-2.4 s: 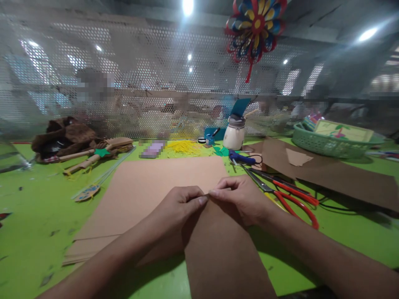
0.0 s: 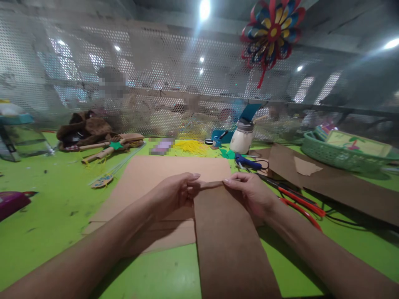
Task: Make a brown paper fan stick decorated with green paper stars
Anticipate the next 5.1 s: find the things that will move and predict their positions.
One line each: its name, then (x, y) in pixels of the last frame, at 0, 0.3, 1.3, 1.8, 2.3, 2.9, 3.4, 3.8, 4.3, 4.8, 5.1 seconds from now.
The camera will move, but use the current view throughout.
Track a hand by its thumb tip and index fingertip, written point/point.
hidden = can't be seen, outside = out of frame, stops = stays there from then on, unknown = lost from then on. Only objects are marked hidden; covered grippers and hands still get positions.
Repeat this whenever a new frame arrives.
brown paper strip: (229, 243) (229, 243) (229, 245) (193, 225) (165, 261) (207, 249) (209, 263) (210, 255) (210, 256) (213, 250) (214, 248)
left hand: (200, 180)/(201, 189) (209, 185)/(201, 199) (205, 190)/(205, 190) unknown
right hand: (226, 183)/(229, 185) (225, 184)/(228, 186) (233, 177)/(222, 172) (230, 185)/(232, 186) (220, 191)/(221, 191) (230, 174)/(231, 176) (214, 193)/(219, 197) (218, 194)/(215, 188) (219, 197)/(210, 199) (224, 205)/(212, 187) (216, 199)/(218, 201)

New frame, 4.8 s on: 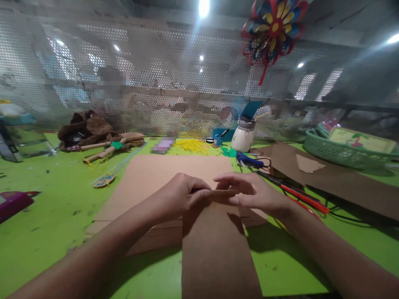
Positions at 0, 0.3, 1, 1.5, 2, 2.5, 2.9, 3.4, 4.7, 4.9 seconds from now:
brown paper strip: (217, 248) (218, 245) (220, 243) (223, 247) (225, 245) (230, 243) (231, 242) (233, 248) (238, 246) (227, 243)
left hand: (213, 193)/(213, 202) (215, 196)/(216, 201) (215, 194)/(214, 201) (214, 193)/(214, 201) (214, 191)/(215, 199) (215, 190)/(216, 198) (213, 187)/(209, 197) (215, 189)/(212, 199) (211, 183)/(205, 195) (216, 187)/(208, 195)
right hand: (227, 203)/(214, 185) (219, 196)/(220, 199) (219, 194)/(222, 194) (217, 195)/(221, 194) (218, 191)/(221, 192) (219, 189)/(221, 191) (227, 176)/(231, 182) (216, 187)/(219, 193) (226, 178)/(228, 181) (218, 181)/(221, 187)

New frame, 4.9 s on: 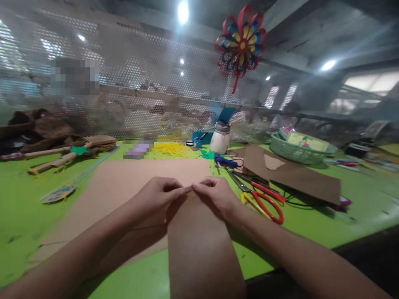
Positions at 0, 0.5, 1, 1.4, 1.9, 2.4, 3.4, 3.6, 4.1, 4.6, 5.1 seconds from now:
brown paper strip: (201, 244) (194, 252) (192, 263) (199, 261) (182, 286) (194, 263) (187, 260) (188, 260) (191, 261) (192, 258) (193, 264)
left hand: (190, 190)/(183, 200) (190, 200)/(180, 210) (183, 197)/(170, 207) (179, 196)/(175, 203) (192, 214)/(197, 217) (181, 178)/(187, 192) (184, 197)/(186, 198) (182, 197)/(184, 200) (179, 198)/(180, 204) (177, 197)/(179, 200) (187, 199)/(175, 214)
right hand: (192, 185)/(197, 190) (190, 198)/(191, 202) (196, 193)/(198, 198) (207, 186)/(201, 186) (202, 217)/(195, 211) (195, 200)/(196, 205) (198, 200)/(193, 198) (197, 199)/(193, 199) (198, 199)/(198, 199) (195, 197)/(195, 194) (192, 202)/(187, 204)

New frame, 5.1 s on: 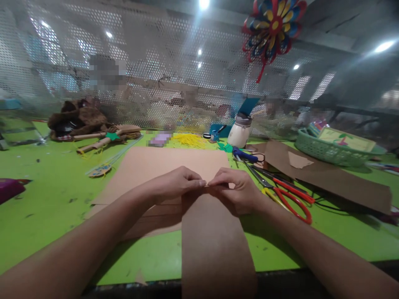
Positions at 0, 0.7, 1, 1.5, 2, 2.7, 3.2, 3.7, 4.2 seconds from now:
brown paper strip: (215, 243) (209, 237) (210, 234) (216, 227) (217, 225) (217, 235) stops
left hand: (209, 185)/(197, 197) (208, 185)/(202, 193) (210, 185)/(205, 190) (211, 186)/(207, 195) (203, 188)/(201, 197) (210, 187)/(209, 193) (207, 187)/(205, 195) stops
right hand: (213, 188)/(209, 189) (214, 193)/(206, 182) (212, 186)/(214, 193) (217, 185)/(215, 189) (220, 184)/(218, 189) (215, 187)/(216, 195) (215, 189)/(213, 193) (215, 186)/(217, 190) (220, 181)/(223, 190)

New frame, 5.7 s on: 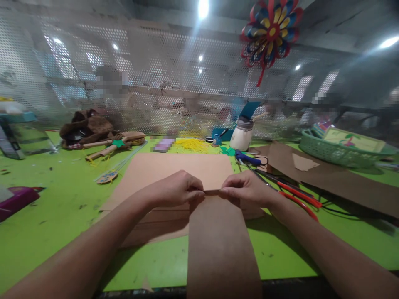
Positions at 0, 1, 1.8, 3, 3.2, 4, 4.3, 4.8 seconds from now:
brown paper strip: (220, 245) (223, 247) (227, 246) (223, 246) (222, 243) (221, 248) (231, 237) (212, 244)
left hand: (202, 196)/(201, 204) (210, 198)/(204, 208) (210, 193)/(199, 205) (211, 195)/(203, 203) (210, 190)/(203, 198) (219, 201)/(221, 208) (214, 179)/(218, 190) (210, 190)/(205, 192)
right hand: (221, 193)/(225, 199) (218, 195)/(218, 202) (221, 193)/(225, 198) (219, 193)/(223, 198) (222, 187)/(225, 190) (227, 204)/(219, 200) (225, 182)/(222, 185) (218, 193)/(215, 194)

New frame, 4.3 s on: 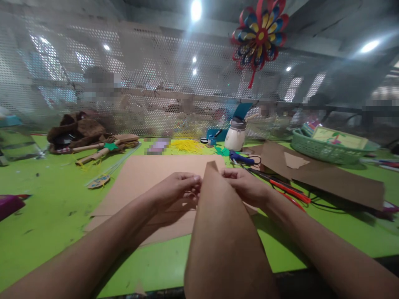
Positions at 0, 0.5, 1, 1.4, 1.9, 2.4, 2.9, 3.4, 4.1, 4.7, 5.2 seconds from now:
brown paper strip: (224, 237) (206, 245) (203, 243) (207, 250) (202, 244) (204, 235) (208, 229) (209, 230) (210, 233) (210, 235) (207, 236)
left hand: (207, 181)/(211, 191) (204, 192)/(199, 194) (203, 183)/(200, 197) (206, 194)/(198, 205) (206, 194)/(199, 201) (206, 194)/(204, 200) (203, 193)/(203, 200) (202, 194)/(195, 203) (206, 193)/(198, 204) (203, 191)/(197, 201) (198, 187)/(193, 196)
right hand: (218, 183)/(215, 186) (212, 194)/(210, 196) (212, 194)/(205, 195) (210, 196)/(204, 195) (212, 190)/(214, 200) (213, 193)/(214, 202) (218, 190)/(215, 196) (217, 188)/(218, 197) (213, 191)/(211, 198) (214, 188)/(214, 195) (214, 183)/(209, 176)

